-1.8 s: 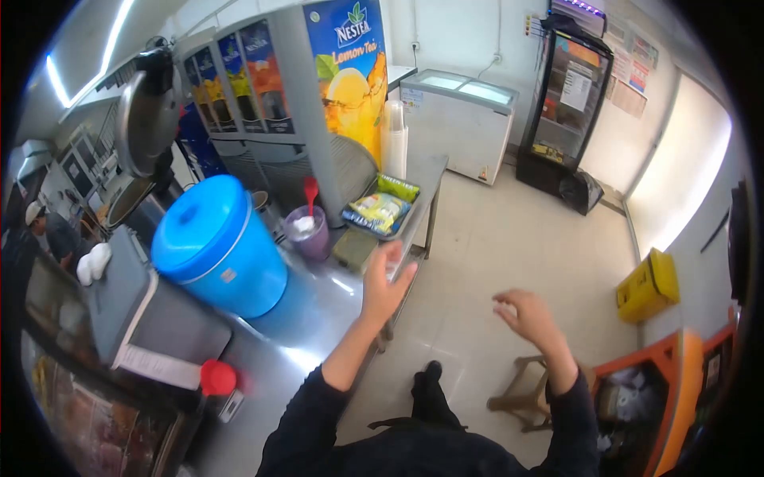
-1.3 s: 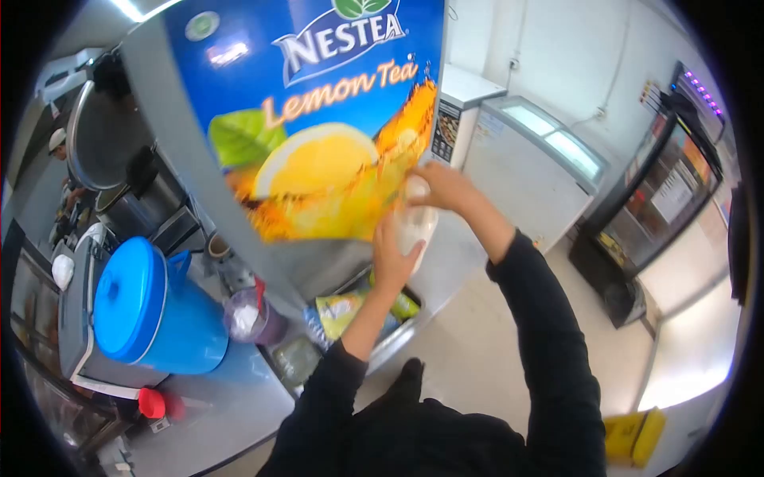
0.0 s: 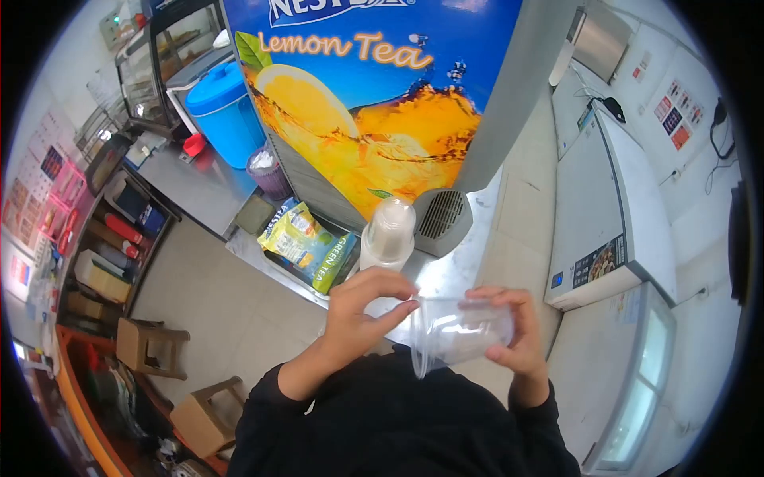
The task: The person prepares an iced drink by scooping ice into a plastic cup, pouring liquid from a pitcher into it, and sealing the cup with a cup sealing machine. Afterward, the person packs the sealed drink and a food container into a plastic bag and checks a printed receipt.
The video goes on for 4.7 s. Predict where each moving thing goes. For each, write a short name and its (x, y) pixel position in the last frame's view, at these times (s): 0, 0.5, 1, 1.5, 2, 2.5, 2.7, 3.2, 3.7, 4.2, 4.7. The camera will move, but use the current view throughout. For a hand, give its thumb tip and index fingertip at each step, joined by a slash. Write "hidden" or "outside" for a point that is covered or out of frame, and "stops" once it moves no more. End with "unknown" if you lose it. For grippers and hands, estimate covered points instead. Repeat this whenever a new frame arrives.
clear plastic cup: (456, 334) (465, 381) (428, 393) (382, 388) (375, 361) (366, 364) (352, 377) (370, 366) (612, 332) (667, 271) (678, 279)
clear plastic cup: (475, 330) (478, 374) (442, 384) (394, 380) (390, 353) (384, 353) (394, 346) (394, 221) hidden hidden hidden
sliding glass freezer lid: (654, 343) (654, 343) (654, 343) (654, 343) (654, 343) (654, 343) (654, 343) (654, 343) (654, 343) (663, 340) (652, 374)
left hand: (413, 302)/(410, 292) (429, 362)/(422, 353) (403, 374)/(382, 372) (351, 367)/(334, 364) (339, 349)/(323, 346) (330, 355)/(319, 351) (297, 351)/(289, 353) (346, 343)/(344, 334) (600, 338)/(620, 323) (669, 267)/(666, 269) (683, 276)/(674, 281)
right hand: (480, 355)/(495, 301) (488, 389)/(489, 345) (453, 400)/(450, 358) (408, 391)/(397, 354) (398, 371)/(386, 330) (394, 359)/(376, 328) (435, 335)/(427, 308) (381, 241)/(373, 197) (618, 311)/(617, 303) (667, 303)/(668, 303) (664, 330)/(663, 335)

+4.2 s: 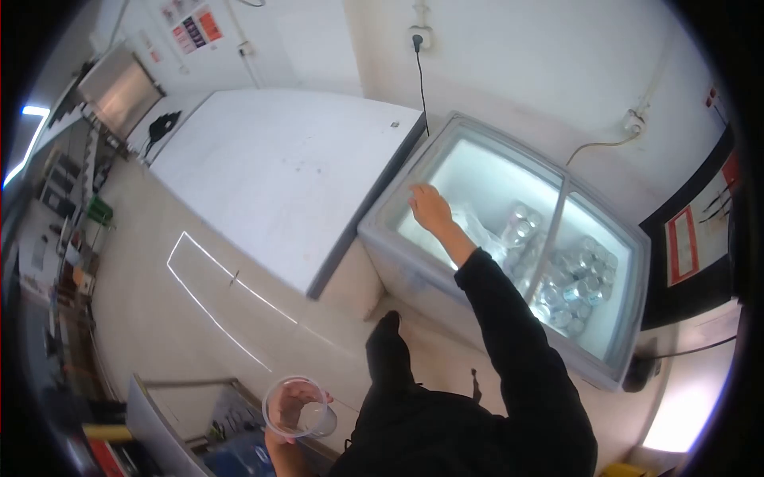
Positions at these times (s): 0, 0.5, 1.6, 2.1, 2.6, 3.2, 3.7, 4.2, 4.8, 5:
clear plastic cup: (303, 410) (364, 176) (432, 232) (440, 240) (441, 239) (443, 238) (442, 228) (443, 232) (432, 221) (432, 207)
sliding glass freezer lid: (481, 205) (532, 229) (586, 255) stops
clear plastic bag of ice: (468, 236) (468, 236) (453, 228) (455, 231) (455, 234) (450, 245) (452, 252) (454, 259) (446, 266) (446, 266)
metal ice scoop: hidden hidden (472, 248) (469, 250) (458, 246) (467, 257) (473, 268) (474, 273) (453, 271) (452, 271)
left hand: (291, 442)/(303, 376) (354, 174)/(367, 176) (444, 232)/(426, 235) (452, 234)/(438, 247) (455, 231)/(442, 246) (456, 227)/(439, 248) (454, 215)/(442, 239) (454, 226)/(445, 240) (439, 220)/(426, 225) (431, 208)/(429, 207)
right hand: (411, 202)/(412, 194) (462, 191)/(471, 194) (475, 237)/(480, 238) (474, 236)/(476, 242) (462, 232)/(466, 245) (473, 255)/(469, 252) (486, 259)/(483, 255) (486, 262)/(482, 256) (471, 275)/(467, 272) (470, 276)/(466, 274)

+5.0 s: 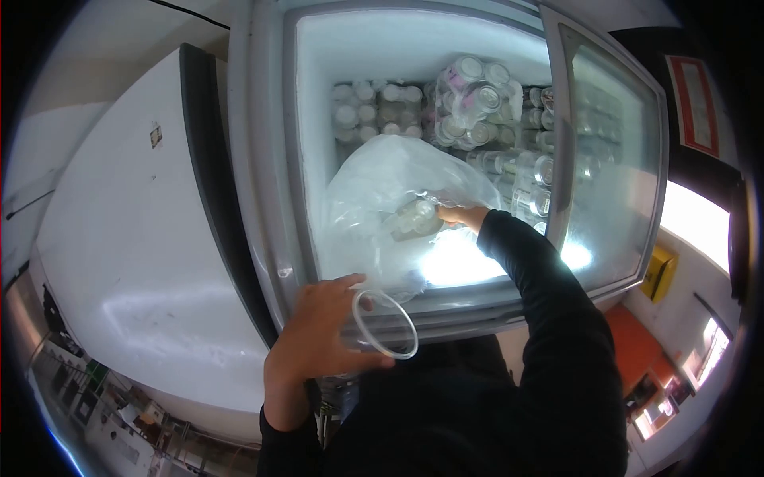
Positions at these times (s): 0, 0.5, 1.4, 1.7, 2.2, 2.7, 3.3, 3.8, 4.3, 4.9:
clear plastic cup: (376, 326) (327, 364) (377, 292) (386, 313) (370, 347) outside (584, 448) (677, 326) (689, 278) (695, 223)
sliding glass freezer lid: (609, 161) (609, 161) (609, 161) (609, 161) (609, 161) (586, 163) (525, 175) (609, 224) stops
metal ice scoop: (417, 218) (413, 222) (422, 318) (484, 397) (482, 265) hidden hidden hidden hidden hidden
left hand: (389, 367)/(363, 301) (342, 405)/(315, 323) (403, 317)/(345, 265) (421, 339)/(352, 293) (409, 371)/(319, 346) outside (596, 447)/(598, 453) (668, 335)/(694, 326) (709, 301)/(725, 279) (697, 232)/(704, 227)
right hand: (445, 217)/(436, 208) (440, 218)/(430, 209) (503, 299)/(484, 260) (583, 389)/(592, 358) (526, 248)/(546, 213) (465, 190)/(508, 136) (457, 284)/(429, 243) unknown

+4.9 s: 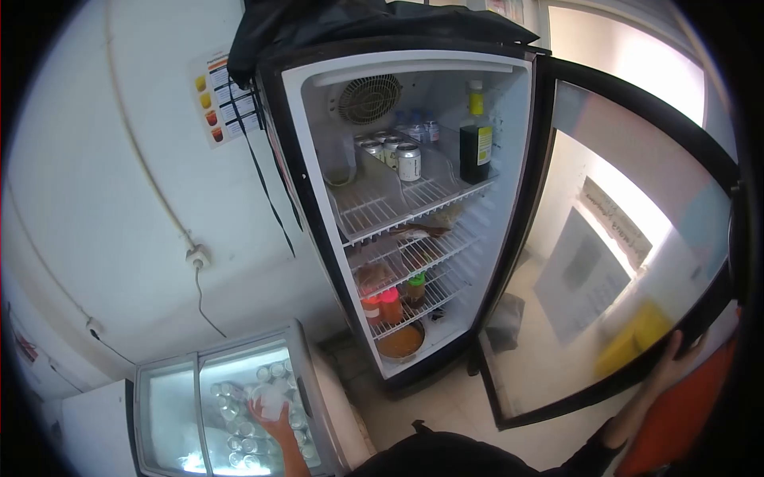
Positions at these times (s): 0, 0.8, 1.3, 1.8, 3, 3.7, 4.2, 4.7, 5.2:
clear plastic cup: (272, 402) (280, 420) stops
black-framed glass fridge door: (609, 256) (486, 374) stops
translucent plastic pitcher: (338, 155) (340, 159) (375, 237) (278, 373) (267, 380) (266, 376) (266, 376) (264, 376) (260, 375)
left hand: (288, 406)/(251, 399) (296, 419)/(261, 427) (218, 418)/(195, 405) (247, 376)/(251, 365) (250, 404)/(243, 394) (249, 402)/(241, 391) (250, 403)/(242, 393) (250, 404)/(241, 395) (250, 409)/(238, 403)
right hand: (682, 332)/(703, 329) (348, 134)/(353, 124) (406, 248)/(411, 227) (290, 406)/(285, 387) (288, 411)/(275, 390) (287, 409)/(273, 390) (286, 411)/(271, 393) (285, 411)/(269, 395) (288, 412)/(265, 406)

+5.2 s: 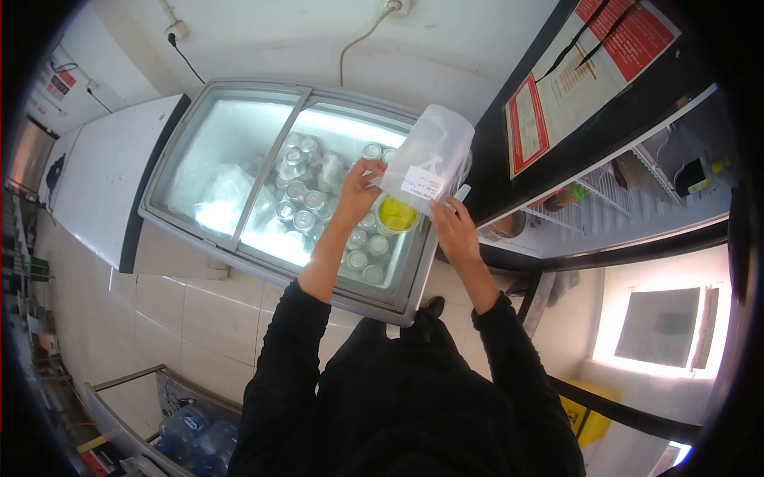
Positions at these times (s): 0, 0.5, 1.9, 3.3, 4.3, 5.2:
clear plastic cup: (396, 213) (396, 213) (355, 313) (108, 444) hidden (100, 453)
black-framed glass fridge door: (639, 337) (639, 337) (675, 327) hidden hidden hidden
translucent plastic pitcher: (429, 157) (441, 161) (663, 111) hidden hidden hidden
left hand: (385, 189)/(380, 174) (378, 234)/(358, 188) (376, 320)/(331, 295) (108, 436)/(106, 445) (105, 448)/(108, 450) (101, 434)/(103, 436)
right hand: (440, 222)/(430, 200) (451, 214)/(463, 183) unknown

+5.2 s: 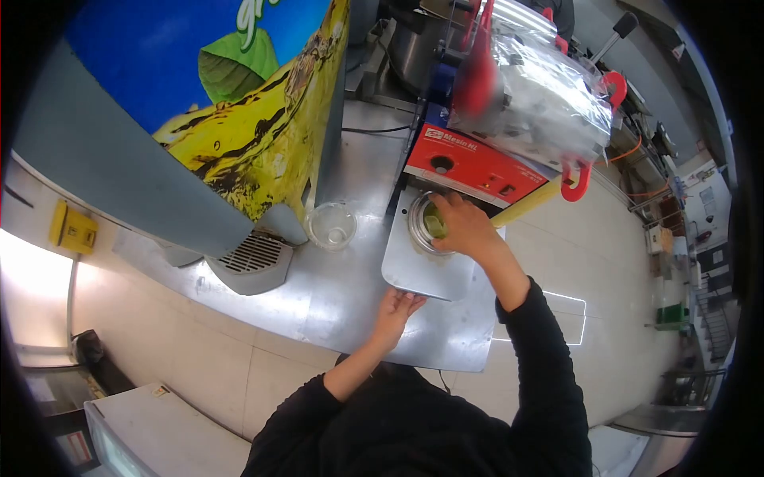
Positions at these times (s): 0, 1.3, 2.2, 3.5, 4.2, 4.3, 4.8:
clear plastic cup: (434, 223) hidden (365, 252) hidden hidden hidden hidden
metal cup sealer tray: (427, 248) (435, 195) (442, 200) stops
cup sealer lever with black grip: (615, 36) hidden hidden (635, 58) (556, 256) (554, 248) (550, 229)
left hand: (410, 293)/(412, 283) (428, 219)/(419, 212) (395, 335)/(388, 321) (601, 92)/(588, 75) (596, 101)/(569, 93) (584, 97)/(558, 86) (590, 93)/(573, 80)
right hand: (440, 242)/(436, 197) (577, 98)/(566, 53) (591, 98)/(583, 40) unknown

